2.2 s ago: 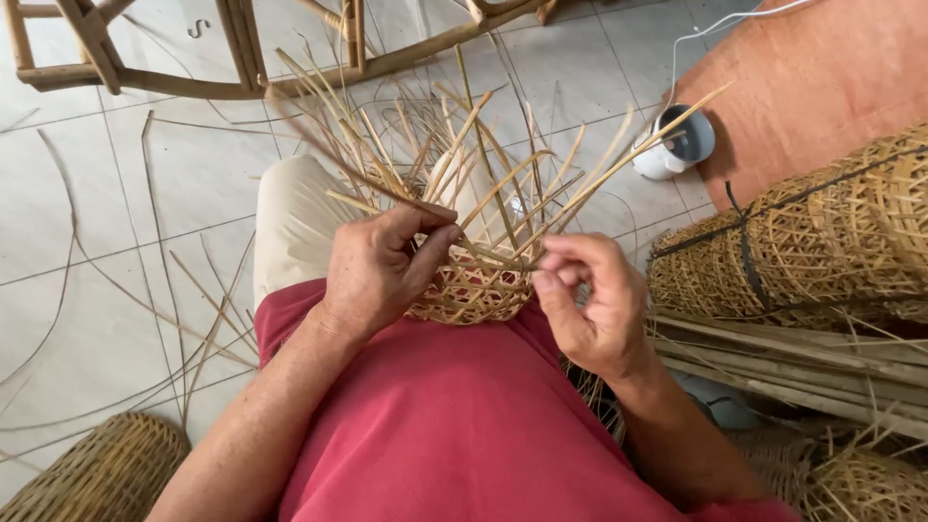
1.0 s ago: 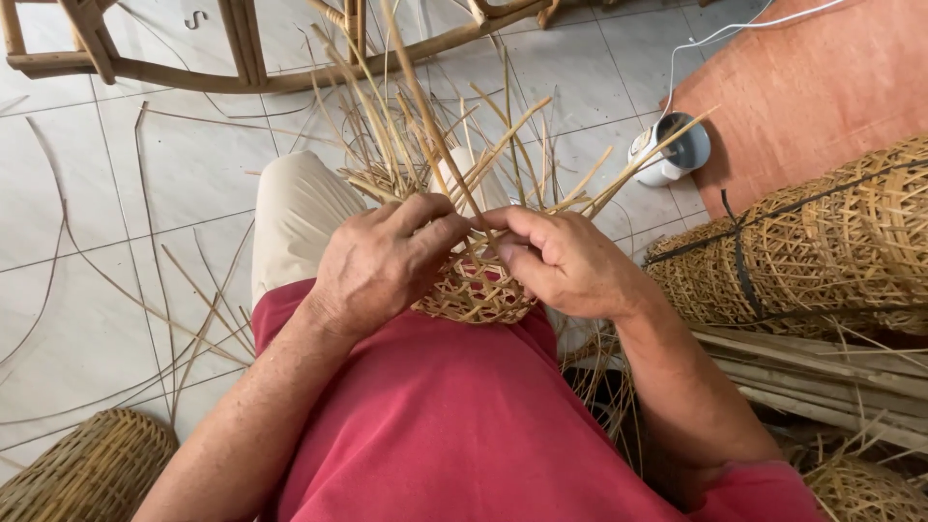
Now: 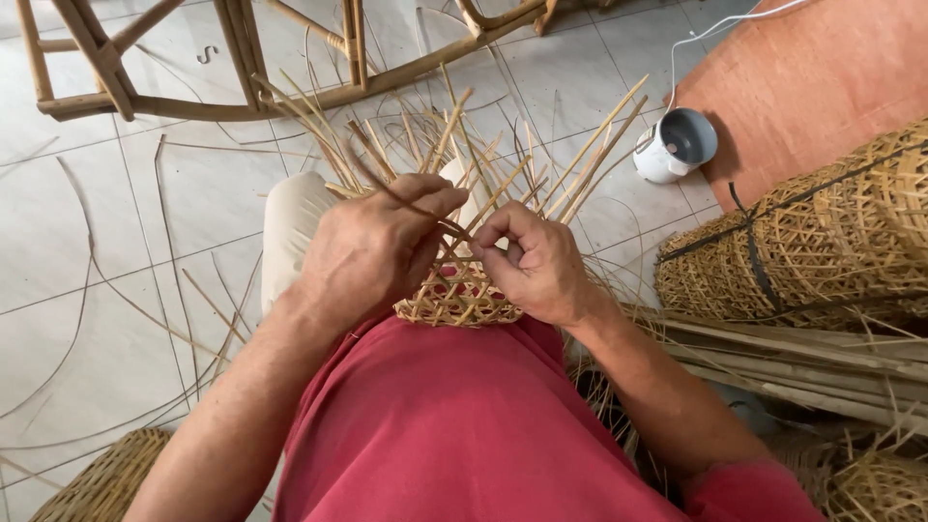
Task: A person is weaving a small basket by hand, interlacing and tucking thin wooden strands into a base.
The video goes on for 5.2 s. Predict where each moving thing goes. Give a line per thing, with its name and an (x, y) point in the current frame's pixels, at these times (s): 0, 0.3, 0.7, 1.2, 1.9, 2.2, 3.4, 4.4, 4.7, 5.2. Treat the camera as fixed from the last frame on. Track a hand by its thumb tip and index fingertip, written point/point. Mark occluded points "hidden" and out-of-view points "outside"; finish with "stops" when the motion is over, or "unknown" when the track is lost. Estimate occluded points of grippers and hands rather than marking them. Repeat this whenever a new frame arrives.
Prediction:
small unfinished woven basket: (458, 283) (457, 277) (455, 275) (465, 276) (465, 271) (474, 264) (466, 271) (470, 279) stops
left hand: (433, 219)/(457, 208) (430, 198)/(440, 198) (478, 202)/(493, 195) (448, 220)/(408, 208) (433, 205)/(414, 196) (421, 132)/(394, 140) (245, 387)/(209, 329) (452, 251)/(440, 243) (453, 272)/(457, 250) (465, 246)/(461, 252)

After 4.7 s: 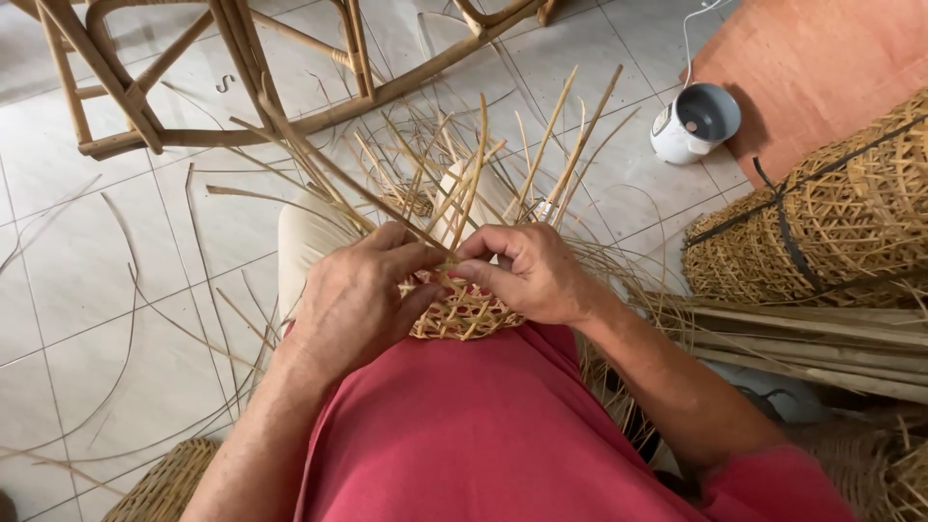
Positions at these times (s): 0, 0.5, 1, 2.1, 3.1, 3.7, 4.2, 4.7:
left hand: (439, 291)/(440, 268) (447, 265)/(444, 271) (443, 278)/(446, 261) (439, 287)/(443, 268) (444, 275)/(443, 269) (451, 280)/(440, 246) (399, 288)/(395, 241) (432, 233)/(434, 244)
right hand: (456, 266)/(454, 268) (462, 264)/(457, 264) (460, 265)/(458, 265) (484, 236)/(484, 270) (523, 254)/(469, 244) (478, 262)/(475, 266) stops

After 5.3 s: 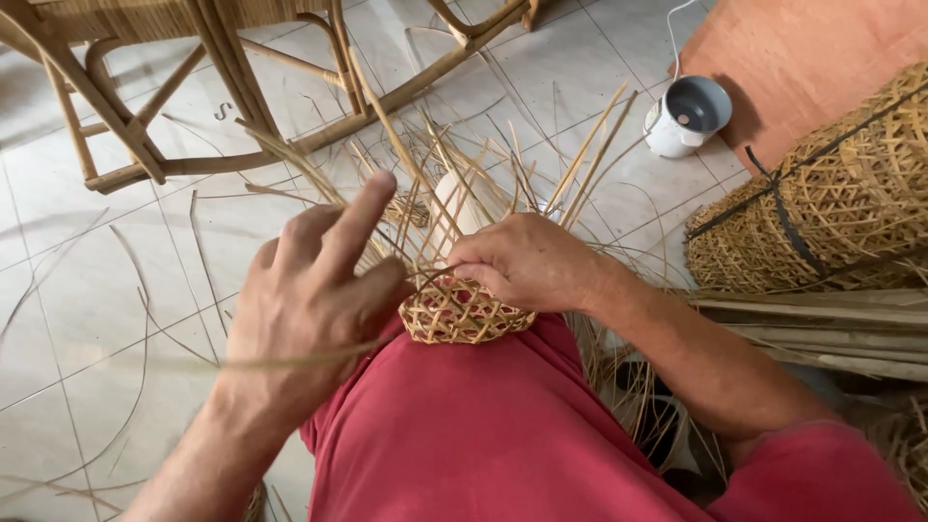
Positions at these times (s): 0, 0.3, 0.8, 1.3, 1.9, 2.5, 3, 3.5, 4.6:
left hand: (393, 271)/(372, 278) (389, 342)/(382, 333) (414, 290)/(412, 270) (431, 269)/(436, 270) (442, 278)/(453, 284) (458, 281)/(449, 282) (451, 276)/(441, 285) (454, 275)/(441, 289) (449, 270)/(451, 244)
right hand: (466, 272)/(459, 277) (465, 269)/(460, 275) (474, 282)/(468, 286) (472, 282)/(477, 279) (485, 275)/(480, 277) (487, 278)/(474, 277) (569, 261)/(589, 212) (531, 272)/(567, 207) (496, 264)/(467, 237)

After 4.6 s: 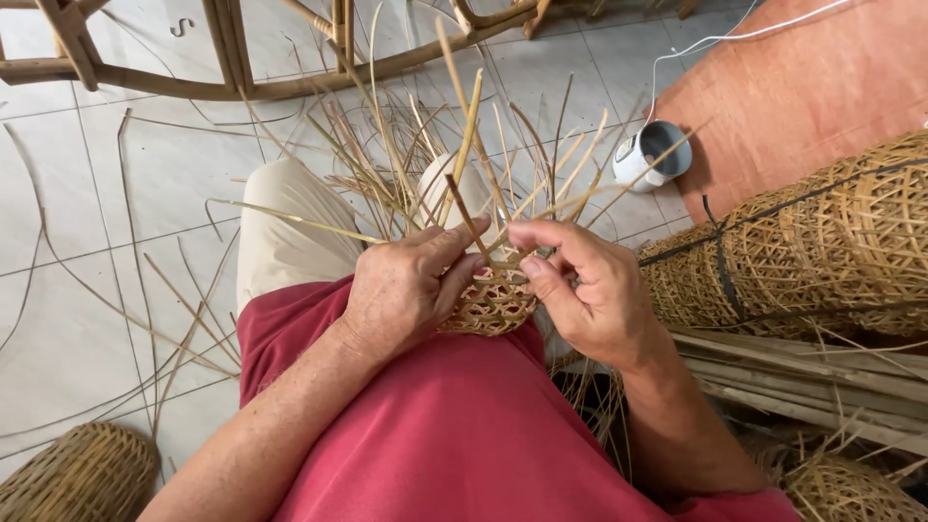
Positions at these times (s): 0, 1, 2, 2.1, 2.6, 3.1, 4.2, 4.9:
left hand: (478, 253)/(480, 227) (486, 267)/(486, 257) (493, 298)/(499, 255) (495, 298)/(499, 258) (494, 292)/(479, 243) (497, 292)/(496, 214) (480, 251)/(511, 244) (453, 239)/(430, 224)
right hand: (531, 255)/(510, 223) (491, 241)/(488, 234) (541, 268)/(535, 250) (515, 272)/(495, 229) (508, 268)/(506, 259) (495, 265)/(510, 273) (492, 265)/(486, 270) (495, 265)/(492, 265)

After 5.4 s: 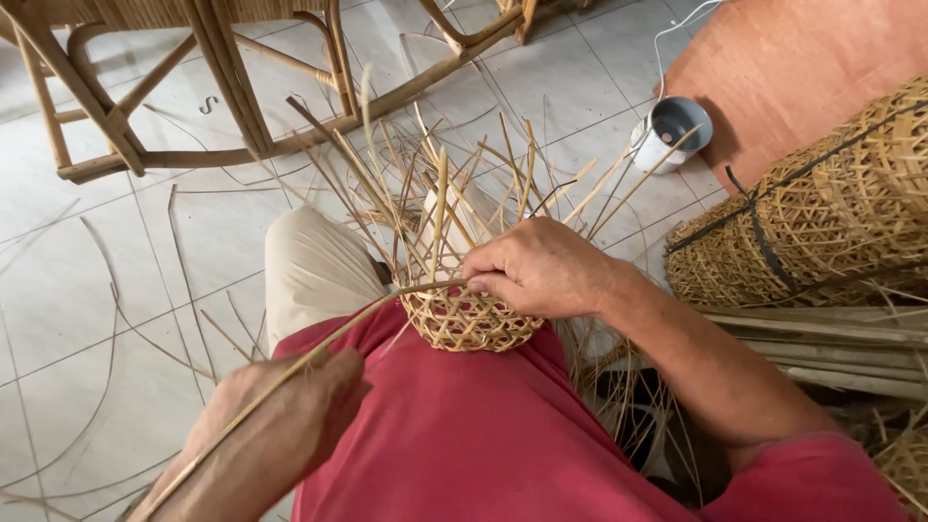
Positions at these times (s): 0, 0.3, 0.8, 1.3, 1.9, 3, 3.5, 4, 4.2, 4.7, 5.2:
small unfinished woven basket: (470, 304) (464, 306) (451, 313) (449, 315) (443, 317) (442, 315) (443, 309) (442, 314) stops
left hand: (359, 392)/(337, 391) (342, 256)/(356, 245) (423, 283)/(433, 247) (427, 285)/(432, 287) (424, 289)/(443, 287) (424, 304)/(444, 297) (421, 291)/(439, 282) (429, 301)/(436, 285) (430, 301)/(431, 293) (435, 304)/(432, 306) (430, 303)/(429, 303)
right hand: (480, 280)/(469, 287) (479, 296)/(480, 307) (478, 286)/(473, 289) (460, 286)/(460, 291) (464, 284)/(463, 291) (447, 301)/(474, 289) (478, 267)/(469, 246) (440, 249)/(435, 237) (442, 245)/(420, 241) (437, 240)/(427, 230) (435, 258)/(425, 256)

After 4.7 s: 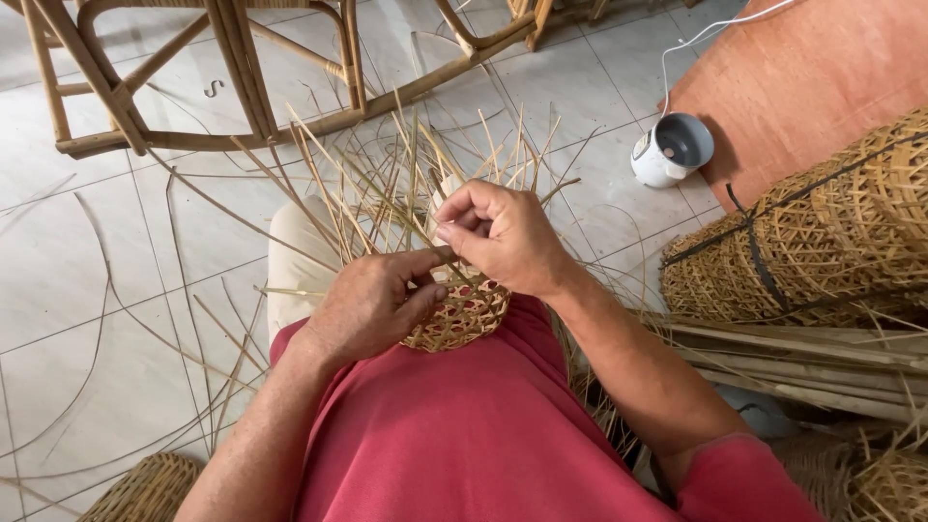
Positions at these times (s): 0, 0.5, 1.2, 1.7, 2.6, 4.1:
left hand: (440, 293)/(437, 296) (435, 293)/(434, 294) (440, 297)/(445, 284) (435, 296)/(440, 301) (430, 284)/(440, 284) (421, 292)/(416, 273)
right hand: (446, 231)/(437, 221) (443, 248)/(433, 246) (455, 238)/(448, 231) (445, 246)/(429, 227) (465, 291)/(453, 269) (462, 259)/(424, 253)

